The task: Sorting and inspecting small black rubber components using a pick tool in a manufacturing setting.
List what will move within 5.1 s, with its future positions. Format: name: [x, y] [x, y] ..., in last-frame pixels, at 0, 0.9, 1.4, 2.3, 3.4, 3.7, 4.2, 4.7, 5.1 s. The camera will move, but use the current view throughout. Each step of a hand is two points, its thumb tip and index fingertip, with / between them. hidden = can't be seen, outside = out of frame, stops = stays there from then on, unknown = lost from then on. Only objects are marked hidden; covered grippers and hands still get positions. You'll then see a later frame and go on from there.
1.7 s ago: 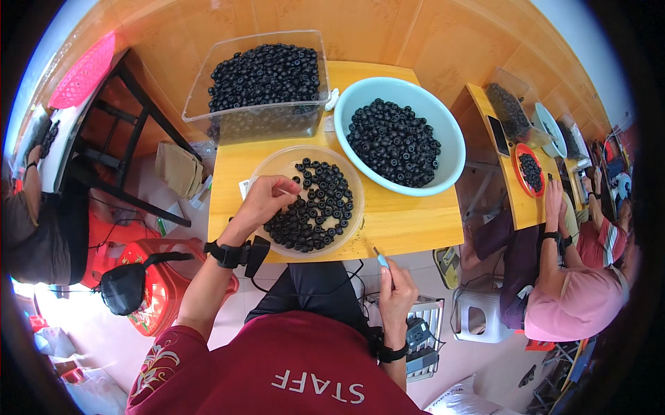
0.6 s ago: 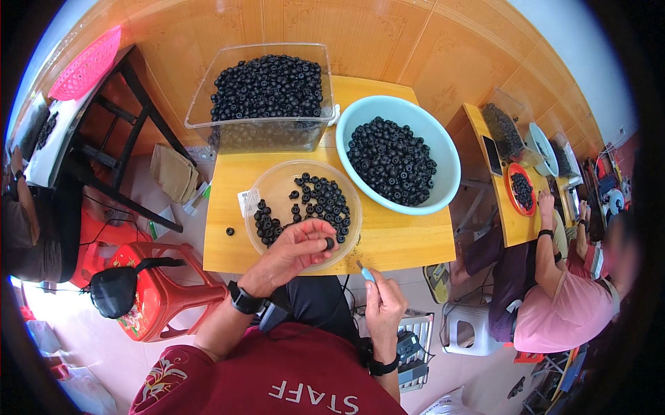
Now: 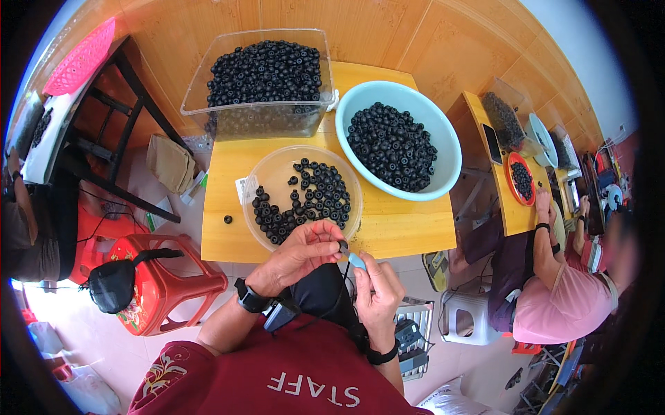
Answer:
blue-handled pick tool: [356, 260] [384, 257] [378, 257] [373, 260] [369, 262] [367, 260] [368, 262] [366, 259] [351, 264]
left hand: [336, 246]/[338, 236] [339, 252]/[342, 244] [335, 246]/[346, 235] [340, 244]/[344, 238] [271, 186]/[274, 178] [263, 194]/[266, 184] [270, 198]/[271, 196] [316, 233]/[324, 228] [327, 244]/[334, 233]
right hand: [356, 269]/[363, 256] [388, 265]/[391, 255] [381, 266]/[384, 257] [376, 267]/[379, 258] [374, 270]/[376, 260] [371, 267]/[373, 259] [373, 269]/[375, 260] [369, 268]/[372, 257] [351, 272]/[357, 259]

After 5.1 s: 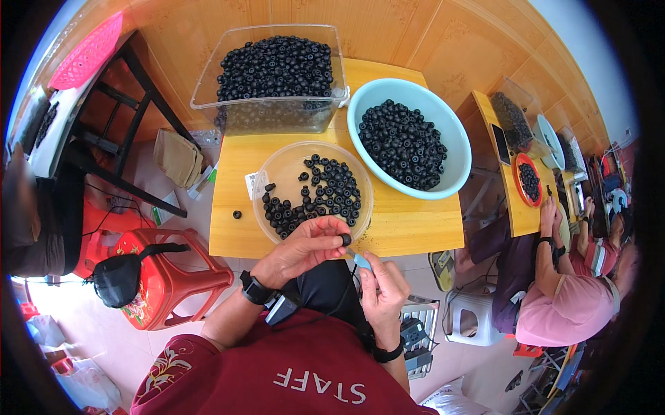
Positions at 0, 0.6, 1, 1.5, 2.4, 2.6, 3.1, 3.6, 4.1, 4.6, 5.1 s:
blue-handled pick tool: [361, 261] [363, 258] [363, 257] [400, 251] [384, 255] [382, 256] [385, 261] [376, 258] [379, 259] [369, 260] [363, 261]
small black rubber ring: [345, 240] [351, 243] [352, 243] [354, 252] [349, 248] [345, 248] hidden hidden hidden hidden hidden
left hand: [338, 240]/[345, 229] [343, 242]/[347, 233] [343, 242]/[347, 234] [346, 253]/[349, 246] [347, 241]/[354, 239] [346, 241]/[349, 238] [389, 133]/[376, 118] [298, 190]/[298, 183] [305, 190]/[306, 182] [337, 234]/[346, 226] [341, 247]/[349, 236]
right hand: [360, 269]/[367, 256] [362, 267]/[369, 252] [367, 263]/[372, 250] [399, 260]/[402, 249] [387, 263]/[389, 254] [385, 263]/[388, 253] [388, 269]/[389, 260] [382, 265]/[382, 256] [384, 267]/[385, 257] [368, 269]/[375, 254] [364, 270]/[370, 255]

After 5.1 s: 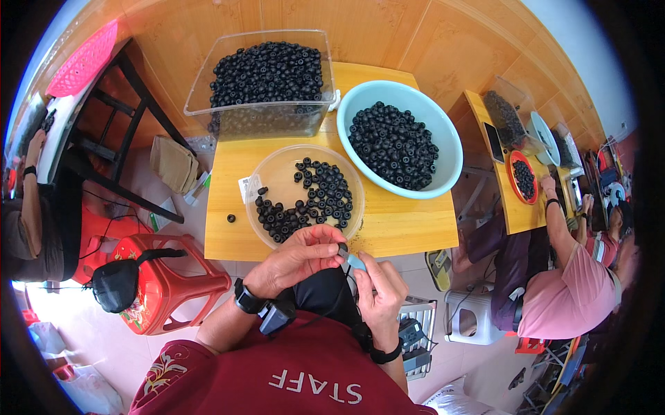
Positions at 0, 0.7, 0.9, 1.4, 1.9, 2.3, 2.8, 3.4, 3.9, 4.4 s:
blue-handled pick tool: [355, 261] [390, 250] [384, 258] [363, 269] [362, 269] [360, 262] [388, 259] [380, 268] [378, 263] [370, 263]
small black rubber ring: [343, 248] [351, 262] [349, 254] [346, 252] [346, 253] [345, 249] [352, 250] hidden hidden hidden
left hand: [333, 247]/[341, 237] [342, 262]/[346, 256] [339, 251]/[343, 243] [339, 251]/[342, 240] [338, 252]/[342, 242] [338, 248]/[339, 240] [344, 250]/[354, 239] [389, 177]/[391, 173] [306, 171]/[306, 171] [300, 208]/[300, 198]
right hand: [356, 270]/[362, 255] [392, 259]/[393, 248] [388, 265]/[389, 253] [361, 277]/[369, 263] [361, 277]/[369, 262] [360, 271]/[366, 257] [391, 268]/[392, 258] [381, 276]/[384, 269] [382, 271]/[382, 263] [375, 271]/[377, 262]

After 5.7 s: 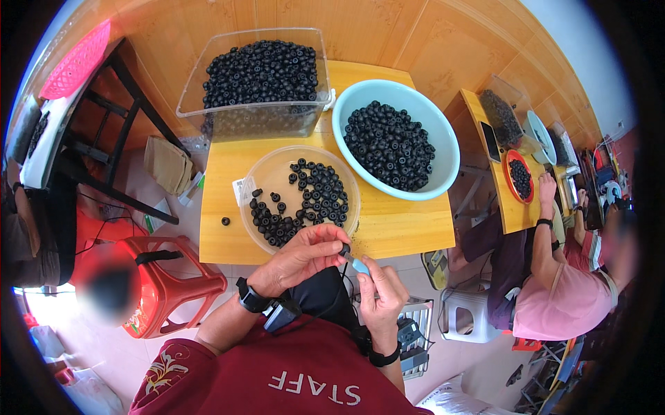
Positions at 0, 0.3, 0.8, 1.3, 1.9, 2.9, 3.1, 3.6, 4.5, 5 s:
blue-handled pick tool: [359, 267] [359, 265] [391, 253] [373, 266] [365, 269] [387, 267] [380, 264] [372, 265] [362, 262] [356, 264]
small black rubber ring: [275, 197] [275, 197] [275, 197] [275, 197] [275, 197] [275, 197] [275, 197] [273, 196] [343, 250] [339, 251]
left hand: [338, 245]/[345, 238] [340, 246]/[344, 240] [343, 255]/[346, 249] [340, 250]/[343, 238] [339, 253]/[343, 241] [370, 154]/[375, 137] [296, 183]/[298, 171] [275, 201]/[274, 191] [338, 248]/[346, 238] [335, 246]/[341, 239]
right hand: [360, 274]/[366, 259] [359, 273]/[366, 260] [395, 261]/[397, 250] [374, 271]/[379, 259] [363, 275]/[370, 263] [390, 276]/[392, 268] [384, 273]/[386, 264] [376, 274]/[378, 264] [363, 269]/[367, 257] [358, 271]/[363, 258]

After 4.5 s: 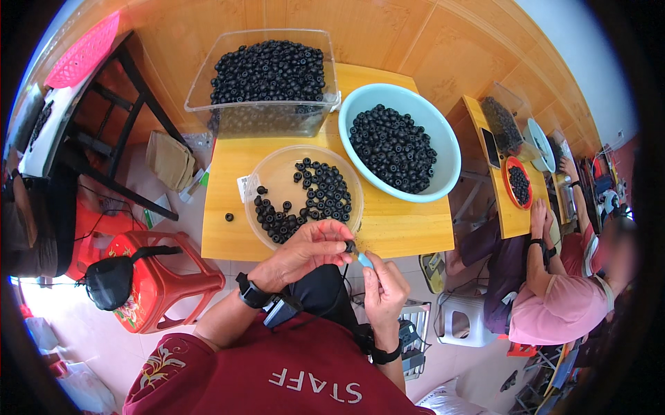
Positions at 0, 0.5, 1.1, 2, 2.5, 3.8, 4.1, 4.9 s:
blue-handled pick tool: [365, 260] [359, 262] [387, 255] [379, 265] [380, 270] [365, 265] [365, 263] [359, 265]
small black rubber ring: [349, 246] [345, 247] [344, 253] [362, 234] hidden hidden hidden hidden
small black rubber ring: [287, 205] [287, 205] [287, 205] [287, 205] [287, 205] [343, 247] [338, 244] [346, 249]
left hand: [342, 246]/[350, 237] [339, 244]/[344, 237] [337, 251]/[341, 245] [361, 225]/[365, 225] [327, 177]/[326, 173] [333, 243]/[339, 235] [329, 244]/[336, 232] [338, 248]/[343, 239]
right hand: [365, 267]/[369, 255] [360, 270]/[365, 257] [390, 264]/[393, 255] [383, 273]/[385, 264] [384, 278]/[385, 270] [367, 272]/[371, 264] [369, 271]/[372, 261] [359, 272]/[365, 261]

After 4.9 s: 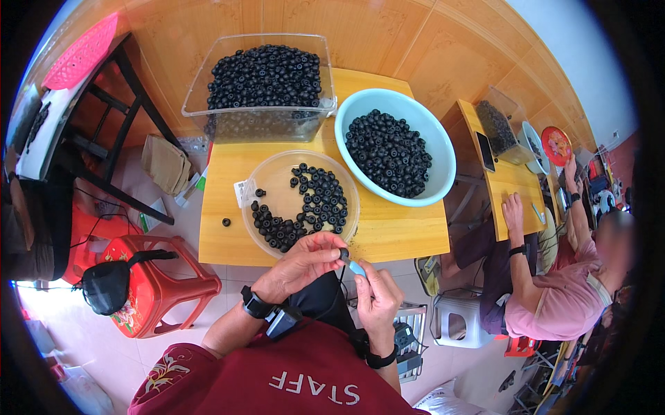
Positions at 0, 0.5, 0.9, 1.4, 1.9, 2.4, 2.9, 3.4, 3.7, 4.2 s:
blue-handled pick tool: [356, 269] [359, 271] [377, 262] [366, 265] [364, 267] [373, 271] [363, 267] stops
small black rubber ring: [344, 253] [345, 259] [346, 264] [346, 255] [331, 256] hidden hidden hidden hidden hidden
left hand: [336, 253]/[341, 243] [336, 257]/[340, 250] [337, 261]/[341, 255] [338, 255]/[352, 245] [331, 247]/[331, 245] [367, 144]/[365, 129] [295, 205]/[298, 196] [298, 201]/[298, 195] [300, 205]/[296, 198] [328, 243]/[337, 238]
right hand: [357, 276]/[363, 265] [359, 277]/[365, 266] [379, 271]/[383, 261] [370, 273]/[373, 263] [368, 273]/[370, 265] [376, 278]/[379, 270] [368, 274]/[369, 266] [369, 277]/[370, 269] [366, 280]/[370, 272] [366, 274]/[369, 267]

